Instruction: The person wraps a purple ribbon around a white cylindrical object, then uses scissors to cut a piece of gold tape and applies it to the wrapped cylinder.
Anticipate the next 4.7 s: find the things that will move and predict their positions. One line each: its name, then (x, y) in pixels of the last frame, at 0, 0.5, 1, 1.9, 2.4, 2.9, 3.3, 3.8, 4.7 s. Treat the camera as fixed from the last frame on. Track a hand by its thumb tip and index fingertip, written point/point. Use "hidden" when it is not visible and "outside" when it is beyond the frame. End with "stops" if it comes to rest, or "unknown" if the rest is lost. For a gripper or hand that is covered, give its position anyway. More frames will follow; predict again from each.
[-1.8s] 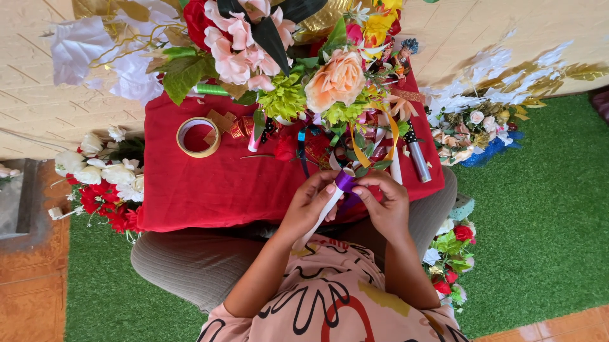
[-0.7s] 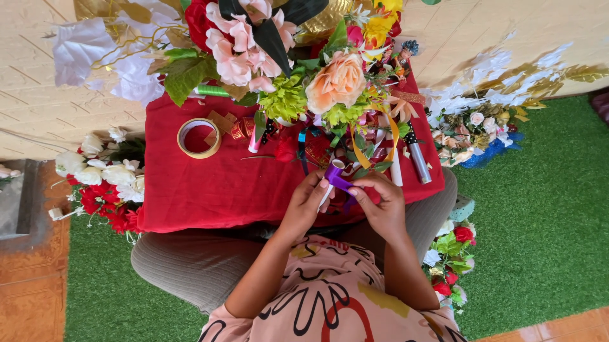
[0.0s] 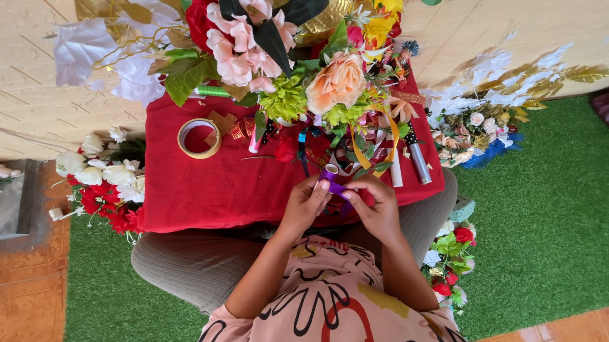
white cylindrical tube: (324, 187) (318, 173) (304, 165) (299, 172) (300, 171) (305, 164) (301, 165) (298, 168) (304, 163)
purple ribbon: (334, 186) (328, 173) (311, 157) (306, 164) (306, 163) (311, 157) (307, 160) (306, 162) (313, 156)
left hand: (325, 182)/(330, 195) (321, 169)/(324, 183) (304, 153)/(312, 166) (287, 152)/(312, 172) (311, 171)/(307, 158) (310, 164)/(314, 162) (289, 158)/(309, 164) (287, 161)/(306, 165) (305, 161)/(310, 155)
right hand: (344, 192)/(345, 188) (334, 178)/(336, 172) (316, 166)/(316, 160) (316, 167)/(315, 168) (319, 164)/(319, 163) (318, 164)/(321, 162) (316, 167)/(318, 165) (315, 168)/(316, 167) (319, 160)/(321, 159)

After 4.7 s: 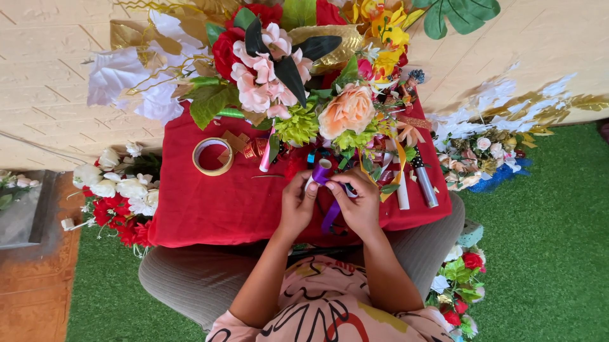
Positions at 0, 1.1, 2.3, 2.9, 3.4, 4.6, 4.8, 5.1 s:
white cylindrical tube: (314, 183) (308, 188) (301, 191) (303, 189) (303, 192) (307, 188) stops
purple ribbon: (323, 178) (317, 179) (308, 181) (311, 180) (308, 181) (312, 179) stops
left hand: (315, 182)/(320, 176) (315, 187)/(307, 173) (302, 188)/(301, 174) (298, 186)/(308, 179) (295, 186)/(312, 194) (307, 188)/(317, 189) (300, 185)/(315, 190) (301, 184)/(314, 185)

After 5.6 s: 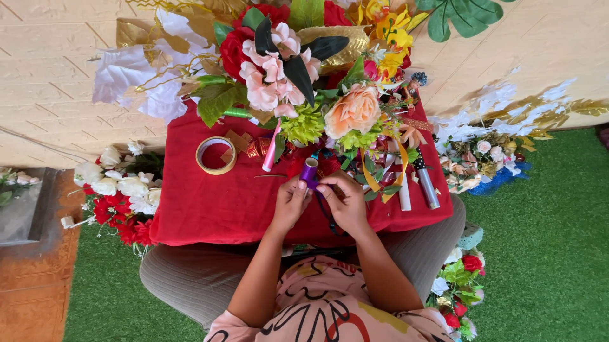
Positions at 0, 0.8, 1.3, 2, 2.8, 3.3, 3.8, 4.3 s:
left hand: (303, 179)/(311, 193) (307, 180)/(311, 196) (314, 190)/(306, 176) (309, 179)/(321, 176) (301, 182)/(297, 173) (296, 180)/(303, 173) (284, 178)/(309, 188) (307, 191)/(302, 182)
right hand: (320, 185)/(319, 185) (321, 187)/(323, 186) (322, 182)/(321, 183) (328, 180)/(330, 178) (332, 179)/(334, 177) (335, 180)/(338, 178) (330, 182)/(331, 181) (329, 180)/(330, 180)

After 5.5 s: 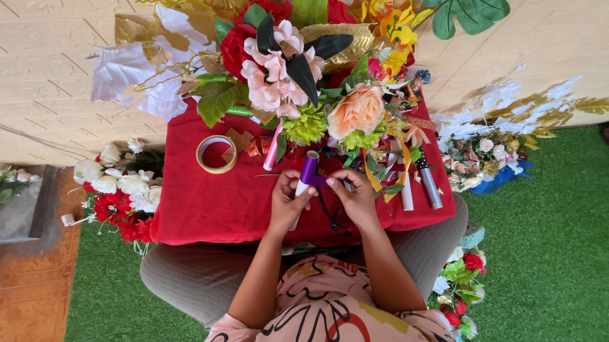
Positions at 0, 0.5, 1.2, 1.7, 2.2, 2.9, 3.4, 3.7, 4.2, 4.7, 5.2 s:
white cylindrical tube: (303, 188) (310, 186) (310, 193) (313, 193) (317, 191) (312, 194) (315, 194) (317, 190) (318, 190) (318, 192) (315, 194)
purple ribbon: (310, 173) (317, 170) (315, 172) (319, 171) (325, 169) (316, 170) (320, 172) (323, 171) (324, 169) (323, 172) (320, 175)
left hand: (314, 189)/(302, 176) (312, 186)/(313, 175) (306, 183)/(316, 178) (320, 191)/(316, 178) (315, 184)/(318, 169) (306, 187)/(312, 177) (319, 192)/(320, 180) (315, 186)/(322, 178) (314, 183)/(324, 179) (311, 183)/(325, 192) (308, 183)/(325, 194)

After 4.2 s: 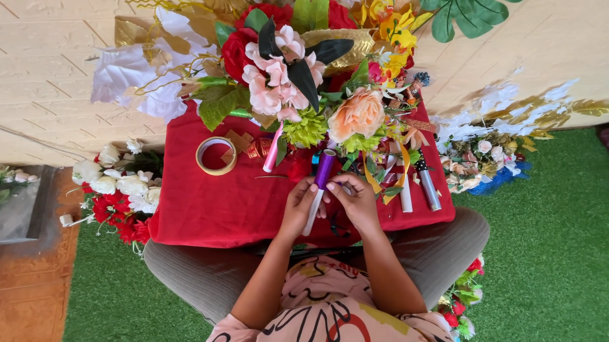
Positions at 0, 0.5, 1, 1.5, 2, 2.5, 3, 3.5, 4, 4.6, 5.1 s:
purple ribbon: (324, 171) (323, 175) (319, 177) (317, 176) (316, 177) (321, 182) (325, 183) (321, 171) (316, 173) (313, 177) (314, 182)
left hand: (314, 185)/(324, 181) (310, 185)/(325, 194) (307, 185)/(325, 196) (305, 188)/(322, 200) (306, 192)/(319, 203) (302, 191)/(321, 209) (307, 193)/(327, 201) (312, 188)/(320, 190) (307, 187)/(319, 191) (302, 188)/(320, 196) (303, 191)/(318, 207)
right hand: (327, 185)/(331, 184) (327, 186)/(329, 185) (322, 188)/(326, 186) (323, 188)/(325, 185) (324, 188)/(324, 186) (323, 189)/(317, 186) (328, 193)/(321, 188) (325, 186)/(325, 182) (324, 187)/(325, 186) (319, 190)/(321, 187) (314, 195)/(319, 193)

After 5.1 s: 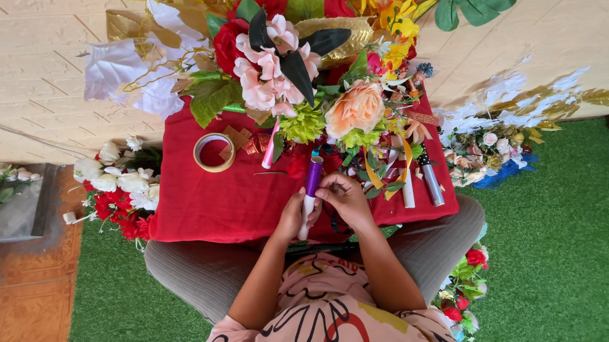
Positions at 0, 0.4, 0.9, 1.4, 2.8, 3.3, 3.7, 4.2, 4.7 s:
white cylindrical tube: (309, 198) (310, 203) (316, 195) (316, 197) (314, 196) (270, 191) (247, 189) (253, 188) (259, 187)
purple ribbon: (313, 179) (315, 181) (323, 174) (321, 174) (321, 174) (264, 167) (235, 166) (244, 164) (251, 163)
left hand: (302, 187)/(318, 203) (304, 184)/(318, 206) (311, 188)/(328, 188) (316, 190)/(326, 201) (318, 192)/(324, 197) (266, 186)/(280, 188) (242, 183)/(257, 184) (250, 183)/(263, 185) (256, 181)/(268, 183)
right hand: (313, 192)/(318, 190) (311, 196)/(310, 190) (321, 192)/(318, 184) (321, 191)/(316, 183) (320, 187)/(316, 185) (312, 173)/(306, 167) (287, 146)/(287, 147) (278, 134)/(282, 129) (294, 148)/(299, 137)

